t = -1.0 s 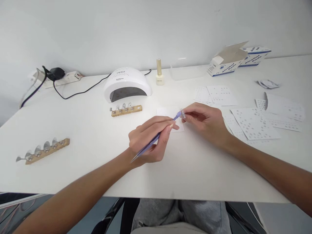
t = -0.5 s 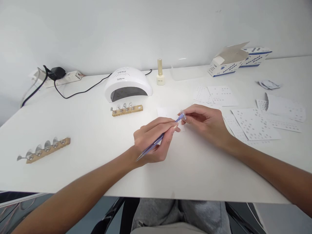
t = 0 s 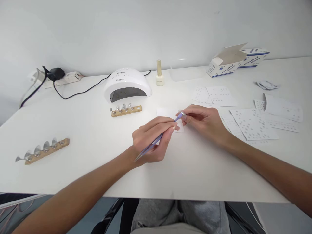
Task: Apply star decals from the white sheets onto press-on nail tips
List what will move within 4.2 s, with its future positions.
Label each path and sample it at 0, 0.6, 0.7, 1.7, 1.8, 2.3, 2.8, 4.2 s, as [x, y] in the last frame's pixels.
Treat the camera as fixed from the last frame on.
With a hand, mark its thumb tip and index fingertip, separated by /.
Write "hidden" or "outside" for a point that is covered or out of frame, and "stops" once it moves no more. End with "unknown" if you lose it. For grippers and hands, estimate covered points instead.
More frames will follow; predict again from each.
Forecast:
purple tweezers: [159, 138] [160, 137] [160, 138] [149, 122] [149, 122] [147, 116] [146, 106] [158, 119]
press-on nail tip on a small metal stand: [183, 116] [183, 116] [184, 115] [172, 145] stops
white sheet with a few star decals: [170, 116] [170, 116] [170, 116] [170, 116] [170, 116] [170, 116] [170, 116] [180, 115]
left hand: [170, 127]/[184, 129] [172, 128]/[185, 130] [171, 128]/[185, 130] [160, 111]/[171, 119] [160, 112]/[171, 119] [161, 106]/[168, 113] [161, 100]/[158, 104] [174, 115]/[165, 120]
right hand: [181, 116]/[178, 118] [180, 117]/[179, 120] [181, 116]/[178, 118] [171, 148]/[171, 148] [171, 149]/[171, 147] [176, 142]/[173, 139] [176, 136]/[172, 112] [178, 122]/[180, 122]

